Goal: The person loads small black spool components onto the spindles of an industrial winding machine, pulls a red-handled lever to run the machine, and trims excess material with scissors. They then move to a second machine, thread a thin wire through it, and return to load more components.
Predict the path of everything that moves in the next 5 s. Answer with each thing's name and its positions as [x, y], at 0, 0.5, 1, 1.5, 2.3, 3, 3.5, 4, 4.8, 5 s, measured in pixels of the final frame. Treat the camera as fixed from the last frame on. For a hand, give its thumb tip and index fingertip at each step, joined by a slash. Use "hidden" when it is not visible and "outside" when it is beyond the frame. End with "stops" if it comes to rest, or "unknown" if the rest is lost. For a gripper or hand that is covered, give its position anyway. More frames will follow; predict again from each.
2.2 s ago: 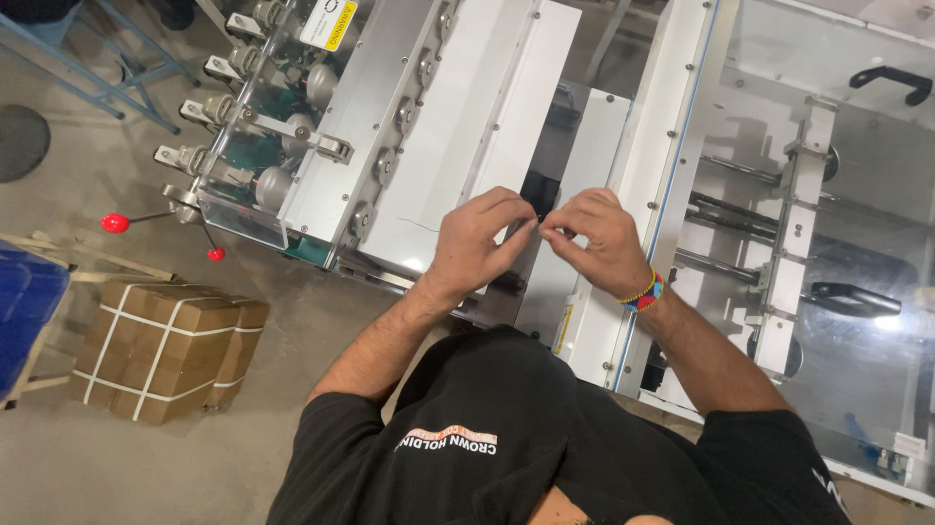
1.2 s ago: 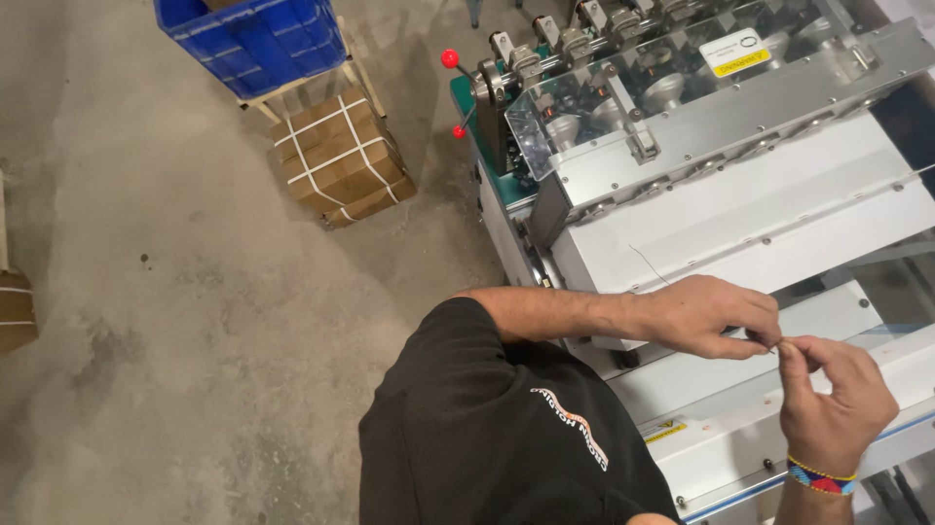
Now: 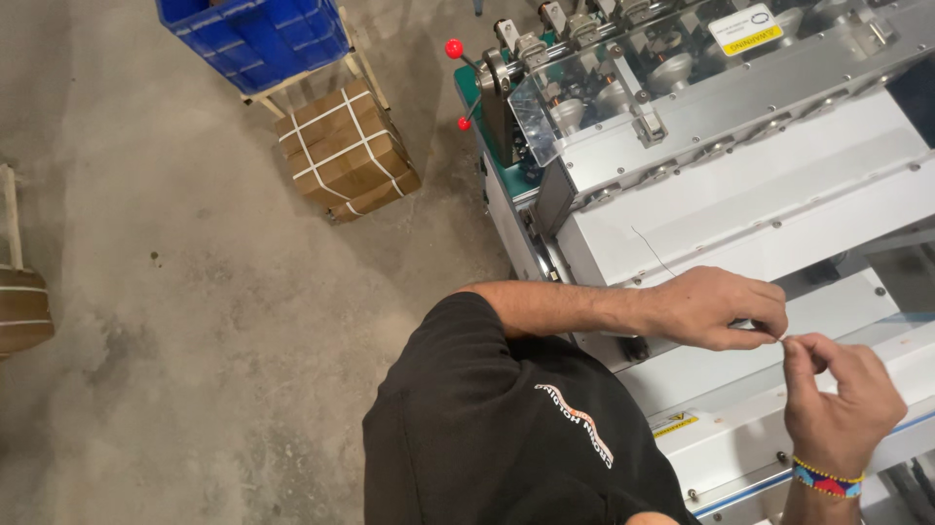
thin wire: [663, 264] [659, 265] [660, 269] [749, 344] [814, 352] [874, 309] [858, 304] [859, 304] [828, 222] [809, 211]
left hand: [769, 345]/[776, 339] [760, 342]/[775, 333] [758, 343]/[768, 337] [753, 344]/[760, 340] [711, 269]/[709, 268] [868, 243]/[889, 261] [845, 239]/[864, 257] [848, 239]/[866, 257] [818, 186]/[853, 173] [830, 197]/[855, 192]
right hand: [790, 343]/[797, 343] [773, 350]/[782, 343] [771, 347]/[784, 343] [769, 360]/[780, 346] outside [912, 374]/[918, 380] [905, 360]/[909, 364] [905, 360]/[909, 364] [886, 254]/[889, 254] [858, 231]/[859, 232]

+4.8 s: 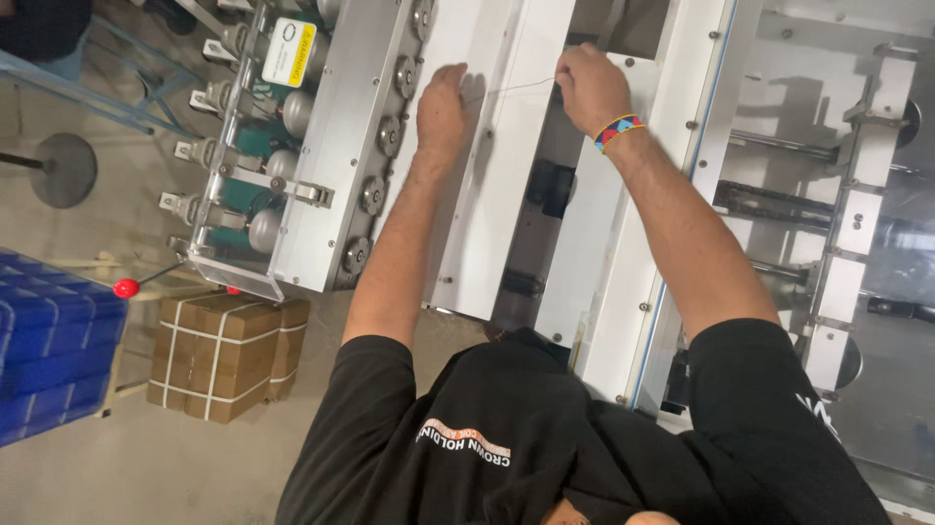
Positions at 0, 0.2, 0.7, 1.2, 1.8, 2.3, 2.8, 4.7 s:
thin wire: [504, 89] [487, 94] [453, 88] [477, 87] [416, 143] [441, 126] [441, 126] hidden
clear machine cover with black handles: [847, 248] [847, 248] [847, 248] [847, 248] [847, 248] [847, 248] outside hidden
left hand: [462, 82]/[469, 50] [478, 80]/[488, 59] [451, 86]/[460, 70] [486, 73]/[495, 64] [481, 89]/[479, 65] [421, 225]/[419, 212] [429, 412]/[414, 407] [192, 282]/[188, 298]
right hand: [558, 73]/[559, 71] [525, 77]/[526, 76] [508, 95]/[506, 79] [527, 83]/[530, 65] [547, 67]/[542, 52] unknown

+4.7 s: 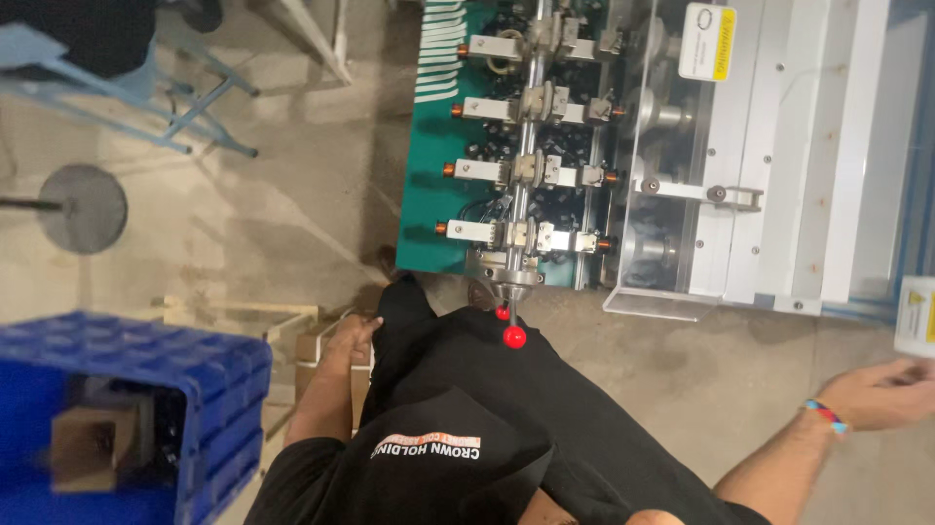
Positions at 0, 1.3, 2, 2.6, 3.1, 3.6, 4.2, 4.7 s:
black spool wound with copper wire: [441, 229] [441, 229] [433, 237] [382, 20] [391, 12] [412, 67] [399, 34] outside
left hand: [391, 311]/[381, 328] [461, 244]/[464, 245] [410, 243]/[400, 243] [377, 55]/[397, 67] [397, 43]/[410, 69] [410, 91]/[429, 104] [389, 57]/[408, 58] [397, 42]/[419, 38]
right hand: [898, 368]/[920, 365] [386, 283]/[399, 286] [441, 248]/[428, 238] [406, 91]/[371, 89] [360, 64]/[350, 63] [378, 64]/[371, 67] [439, 126]/[454, 129] [393, 50]/[401, 52]

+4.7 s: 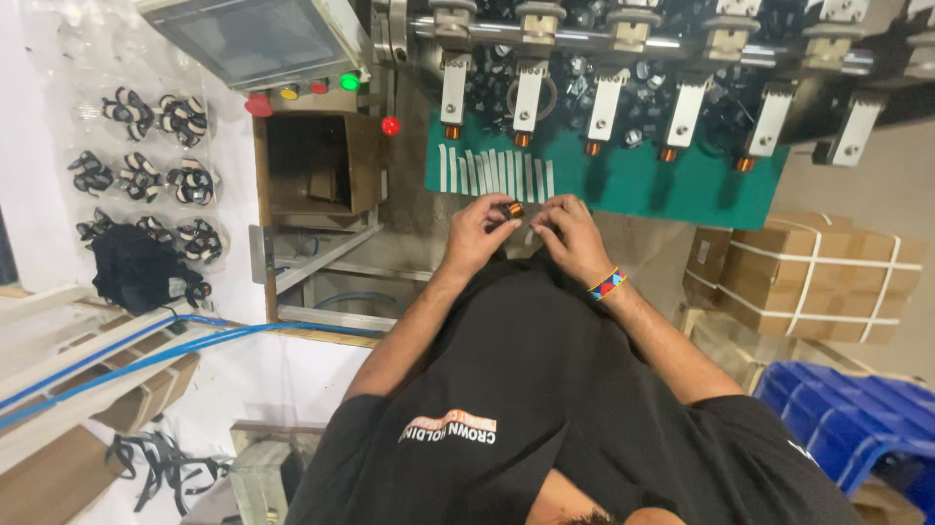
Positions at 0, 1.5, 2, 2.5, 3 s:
black spool wound with copper wire: [511, 211] [535, 240] [604, 238] [700, 215] hidden
left hand: [516, 223]/[509, 198] [519, 224]/[537, 224] [584, 250]/[608, 186] [693, 211]/[721, 180] [670, 184]/[655, 189]
right hand: [540, 227]/[541, 218] [554, 238]/[557, 233] [605, 226]/[608, 218] [678, 209]/[684, 208] [724, 195]/[721, 172]

